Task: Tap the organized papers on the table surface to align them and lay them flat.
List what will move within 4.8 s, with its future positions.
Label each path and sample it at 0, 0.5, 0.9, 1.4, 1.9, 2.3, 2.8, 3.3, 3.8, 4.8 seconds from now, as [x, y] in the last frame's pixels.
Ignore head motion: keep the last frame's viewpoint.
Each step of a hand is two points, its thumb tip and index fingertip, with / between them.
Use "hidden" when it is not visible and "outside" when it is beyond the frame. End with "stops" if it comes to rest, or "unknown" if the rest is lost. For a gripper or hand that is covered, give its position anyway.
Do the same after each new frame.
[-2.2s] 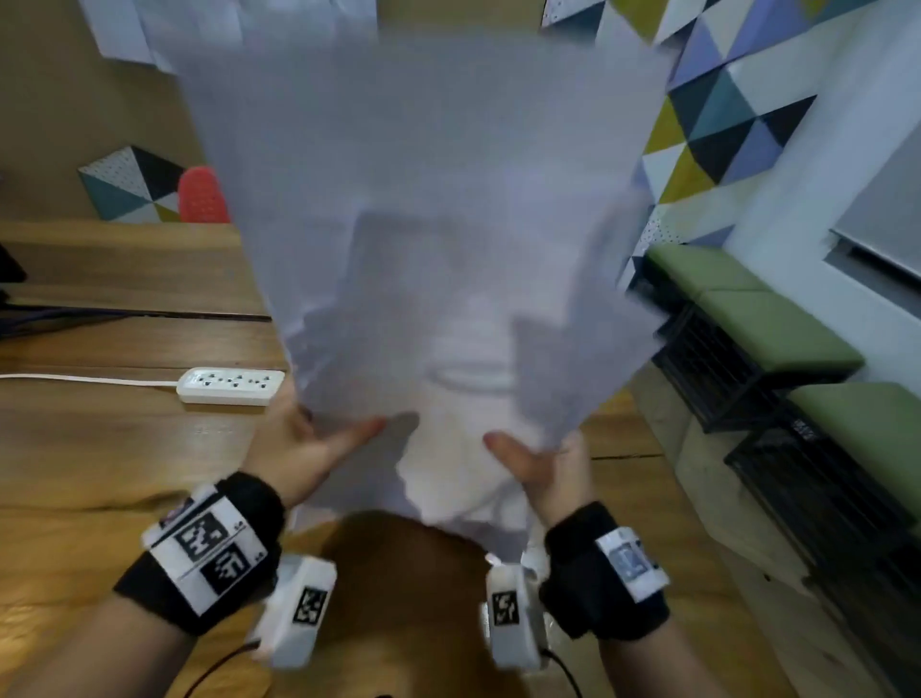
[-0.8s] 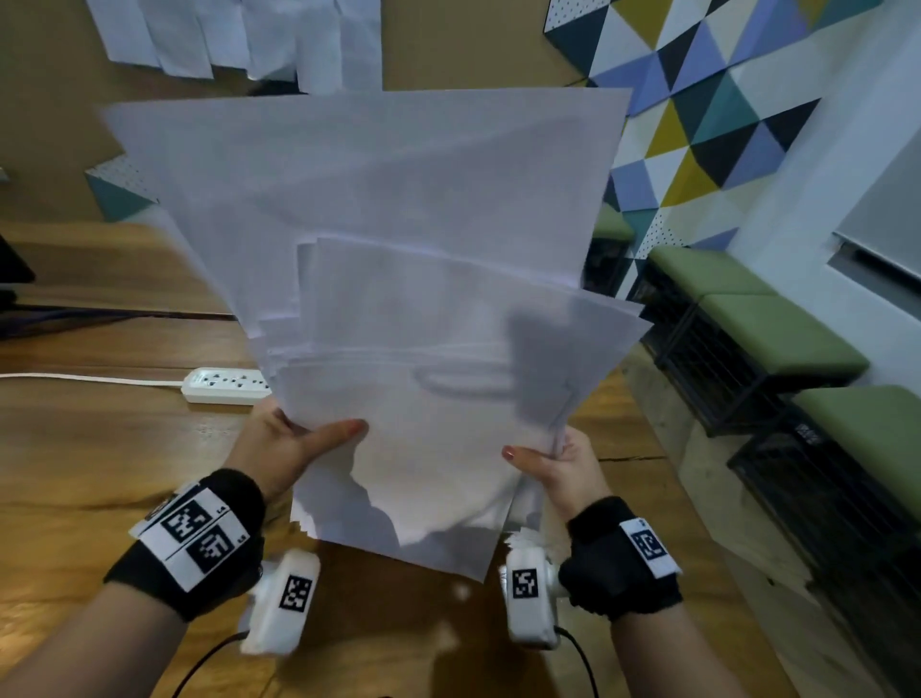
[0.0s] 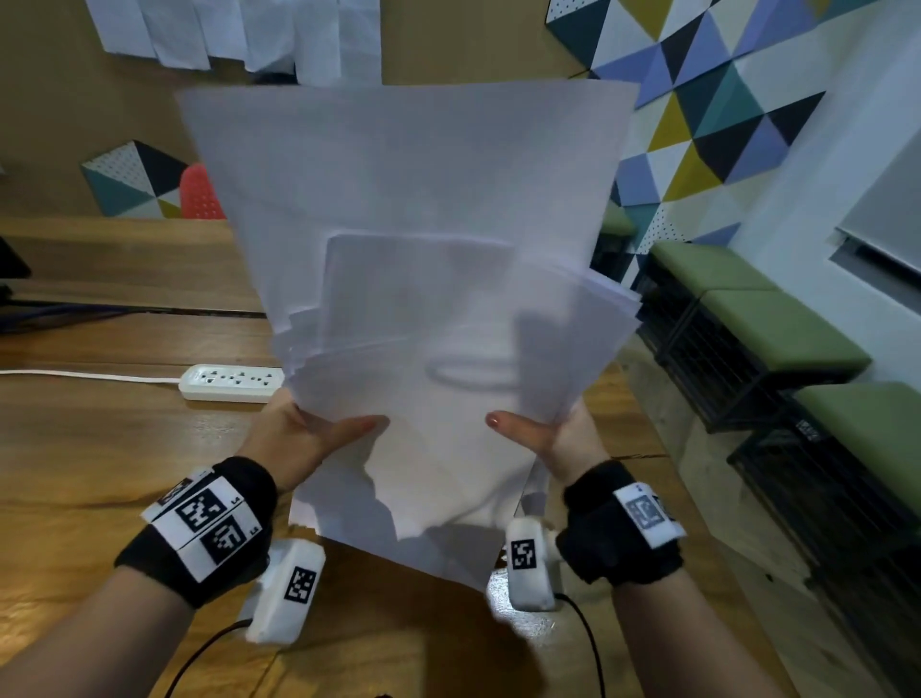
stack of white paper sheets: [424, 324] [435, 374] [429, 314] [440, 298] [418, 326] [411, 371] [444, 282] [438, 343] [432, 337] [425, 417]
left hand: [378, 410]/[361, 379] [373, 406]/[351, 365] [367, 384]/[357, 359] [378, 372]/[370, 352] [372, 377]/[364, 351] [359, 377]/[358, 361] [375, 367]/[369, 335] [370, 385]/[353, 346] [371, 386]/[351, 331] [369, 378]/[358, 337]
right hand: [485, 425]/[505, 384] [501, 411]/[530, 368] [493, 415]/[508, 397] [495, 406]/[507, 394] [476, 218]/[567, 24] [451, 295]/[531, 155] [514, 388]/[515, 383] [500, 398]/[558, 339] [497, 345]/[509, 320] [543, 330]/[508, 322]

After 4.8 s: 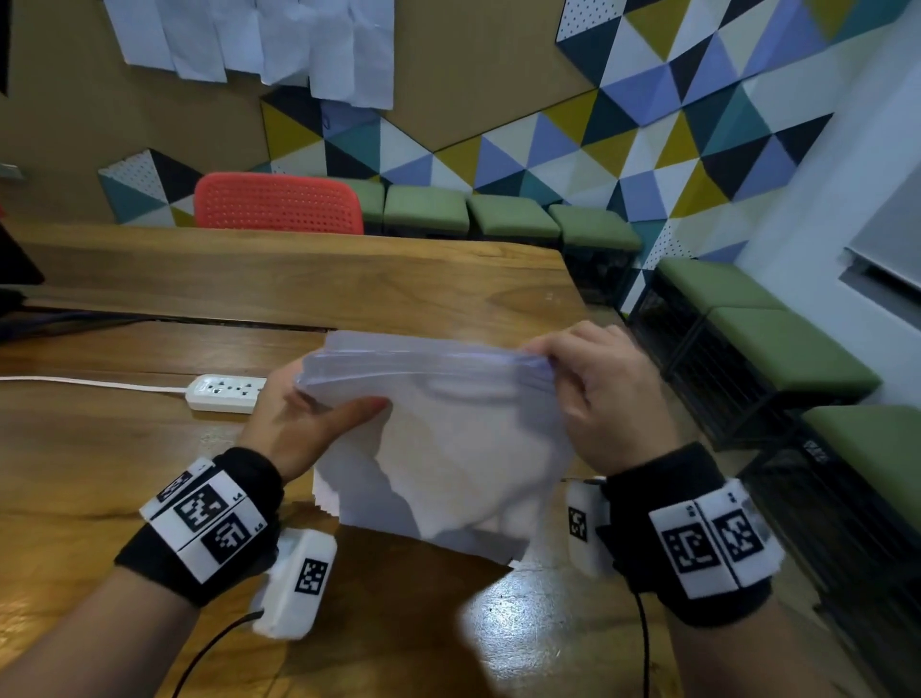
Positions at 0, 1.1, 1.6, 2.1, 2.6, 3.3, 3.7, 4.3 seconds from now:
stack of white paper sheets: [435, 439] [452, 400] [444, 418] [445, 413] [439, 419] [435, 432] [435, 439] [433, 447]
left hand: [379, 397]/[370, 356] [374, 415]/[368, 393] [392, 428]/[362, 395] [393, 386]/[317, 259] [387, 380]/[373, 286] [377, 414]/[366, 399] [382, 434]/[363, 409] [332, 322]/[330, 332]
right hand: [557, 354]/[520, 344] [511, 453]/[516, 454] [493, 452]/[504, 433] [521, 399]/[656, 344] [537, 386]/[544, 333] [497, 441]/[497, 426] [491, 451]/[506, 431] [557, 345]/[559, 367]

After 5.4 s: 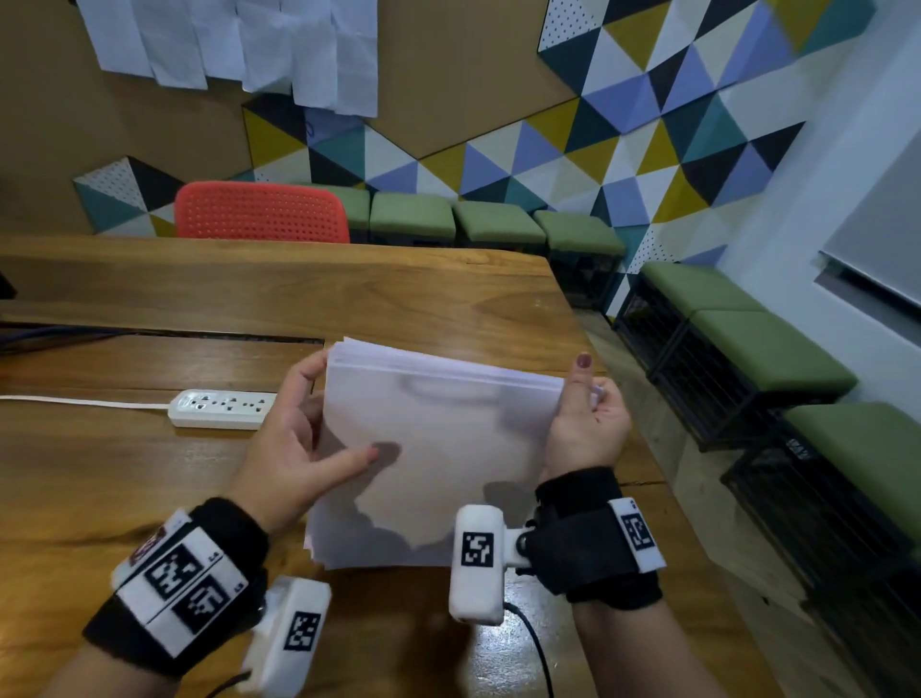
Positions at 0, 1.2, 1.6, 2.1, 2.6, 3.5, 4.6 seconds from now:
left hand: [387, 456]/[359, 365] [356, 429]/[321, 345] [343, 449]/[314, 363] [342, 449]/[319, 360] [343, 446]/[332, 360] [360, 464]/[352, 457] [335, 454]/[332, 430]
right hand: [588, 353]/[579, 407] [514, 446]/[558, 368] [508, 458]/[525, 384] [506, 461]/[530, 386] [519, 456]/[539, 382] [486, 476]/[496, 463] [532, 469]/[539, 466]

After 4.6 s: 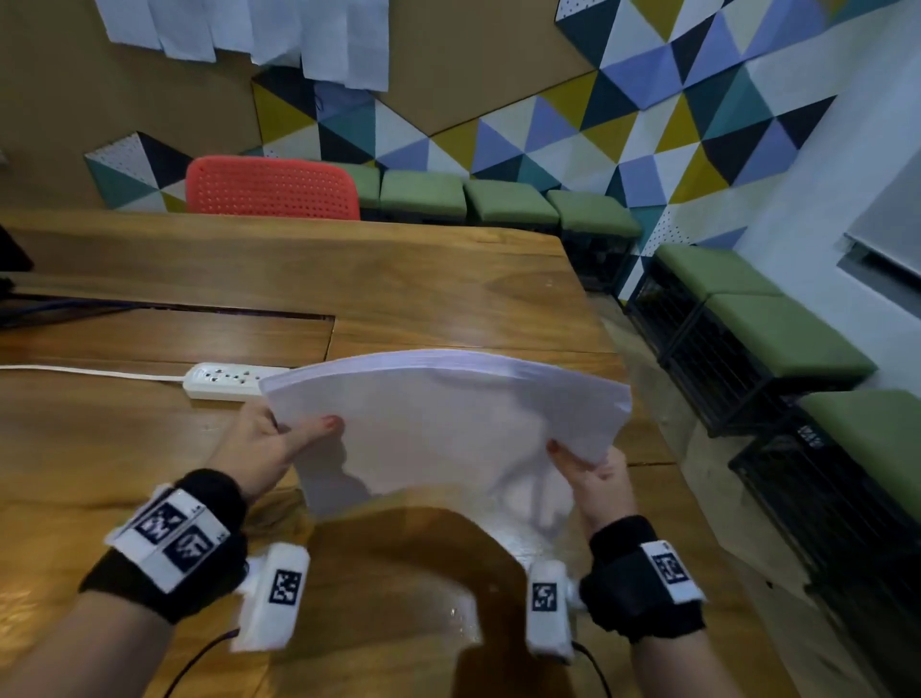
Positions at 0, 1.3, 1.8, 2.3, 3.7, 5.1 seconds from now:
stack of white paper sheets: [443, 432] [421, 463] [420, 456] [410, 447] [439, 400] [426, 430]
left hand: [347, 425]/[343, 401] [291, 373]/[274, 372] [293, 375]/[289, 377] [323, 430]/[310, 403] [355, 464]/[362, 442] [362, 387]/[357, 362]
right hand: [542, 444]/[549, 441] [557, 407]/[577, 410] [566, 415]/[552, 412] [505, 450]/[541, 415] [506, 414]/[499, 404] [493, 421]/[513, 390]

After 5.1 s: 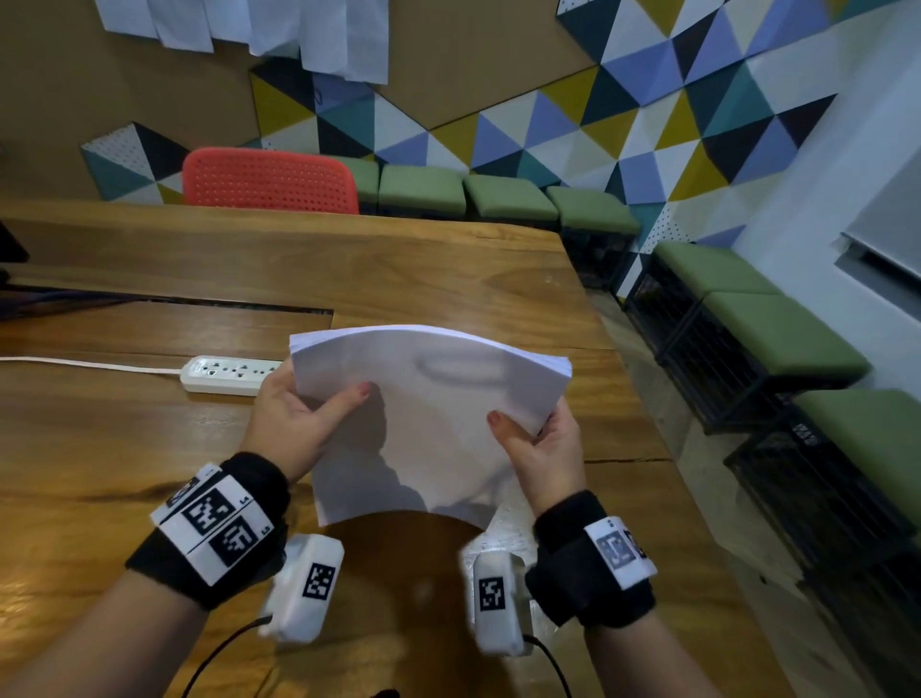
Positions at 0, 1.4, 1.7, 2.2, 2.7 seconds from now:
stack of white paper sheets: [424, 425] [426, 415] [420, 438] [406, 520] [405, 519]
left hand: [361, 381]/[356, 356] [337, 422]/[347, 404] [323, 480]/[330, 461] [320, 537]/[322, 528] [309, 516]/[309, 513]
right hand: [492, 416]/[512, 386] [492, 442]/[500, 416] [488, 488]/[497, 461] [476, 541]/[480, 522] [475, 529]/[482, 533]

